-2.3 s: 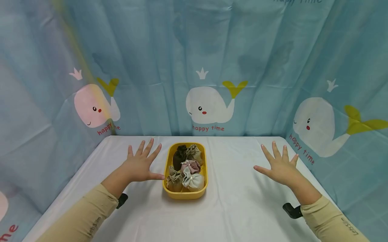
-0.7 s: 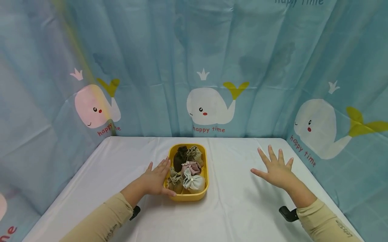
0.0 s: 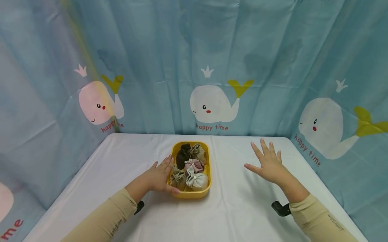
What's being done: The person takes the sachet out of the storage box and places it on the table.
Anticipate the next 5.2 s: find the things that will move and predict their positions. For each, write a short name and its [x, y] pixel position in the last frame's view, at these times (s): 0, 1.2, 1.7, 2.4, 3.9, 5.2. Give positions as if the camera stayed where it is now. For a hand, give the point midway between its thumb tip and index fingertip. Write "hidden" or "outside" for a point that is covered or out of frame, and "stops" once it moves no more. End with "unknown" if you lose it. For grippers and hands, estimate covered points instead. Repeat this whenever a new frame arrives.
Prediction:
off-white drawstring sachet: [198, 180] [198, 180] [198, 180] [196, 180] [197, 179] [205, 163]
right hand: [246, 155] [197, 157] [187, 165] [186, 173] [192, 168] [205, 151]

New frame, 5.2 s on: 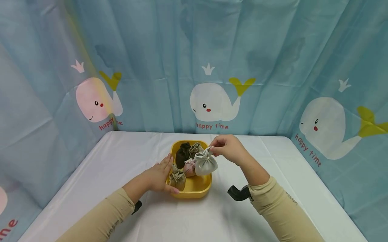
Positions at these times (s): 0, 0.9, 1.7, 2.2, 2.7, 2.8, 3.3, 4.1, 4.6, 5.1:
off-white drawstring sachet: [206, 163] [229, 157] [239, 161] [237, 165] stops
right hand: [206, 151] [229, 144] [242, 152] [243, 158] [244, 155] [244, 155] [243, 151] [221, 151] [201, 156] [184, 165]

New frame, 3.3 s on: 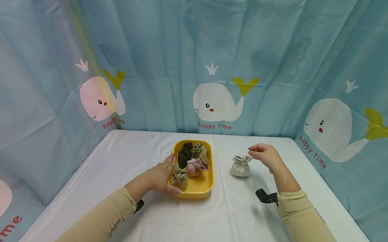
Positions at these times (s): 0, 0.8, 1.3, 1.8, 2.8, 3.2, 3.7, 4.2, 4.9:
khaki drawstring sachet: [180, 180] [180, 180] [180, 180] [180, 180] [180, 180] [180, 179] [182, 179] [185, 177] [188, 169]
right hand: [246, 151] [224, 152] [204, 156] [187, 165] [179, 175] [178, 174] [180, 171] [184, 167] [188, 158]

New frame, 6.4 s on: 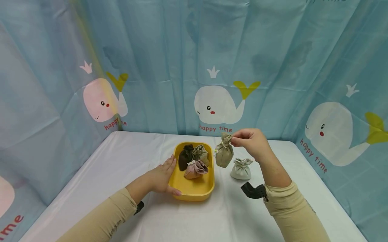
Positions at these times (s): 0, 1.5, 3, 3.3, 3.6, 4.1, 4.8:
khaki drawstring sachet: [224, 153] [264, 156] [257, 172] stops
right hand: [228, 140] [273, 145] [260, 163] [263, 161] [263, 161] [265, 155] [234, 157]

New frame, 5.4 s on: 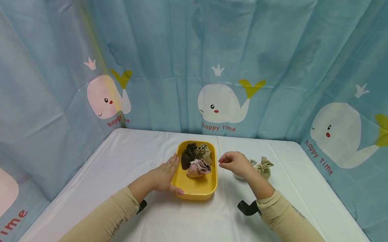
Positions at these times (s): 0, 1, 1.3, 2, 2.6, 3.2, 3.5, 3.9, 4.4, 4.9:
pink drawstring sachet: [198, 169] [195, 170] [195, 169] [195, 169] [199, 174] [202, 167] [208, 163] [218, 157] [234, 157] [241, 160]
right hand: [216, 166] [200, 172] [200, 169] [199, 164] [198, 163] [203, 156] [210, 151] [222, 146] [239, 146] [248, 149]

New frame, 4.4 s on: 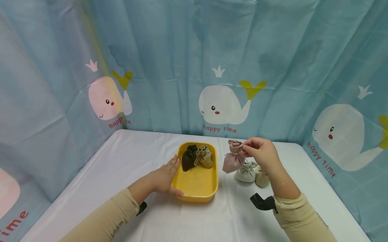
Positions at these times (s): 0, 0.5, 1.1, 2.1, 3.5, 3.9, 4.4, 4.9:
pink drawstring sachet: [234, 159] [241, 162] [245, 169] [252, 181] [251, 188] stops
right hand: [239, 147] [248, 150] [252, 156] [258, 170] [260, 170] [260, 167] [244, 157] [223, 147]

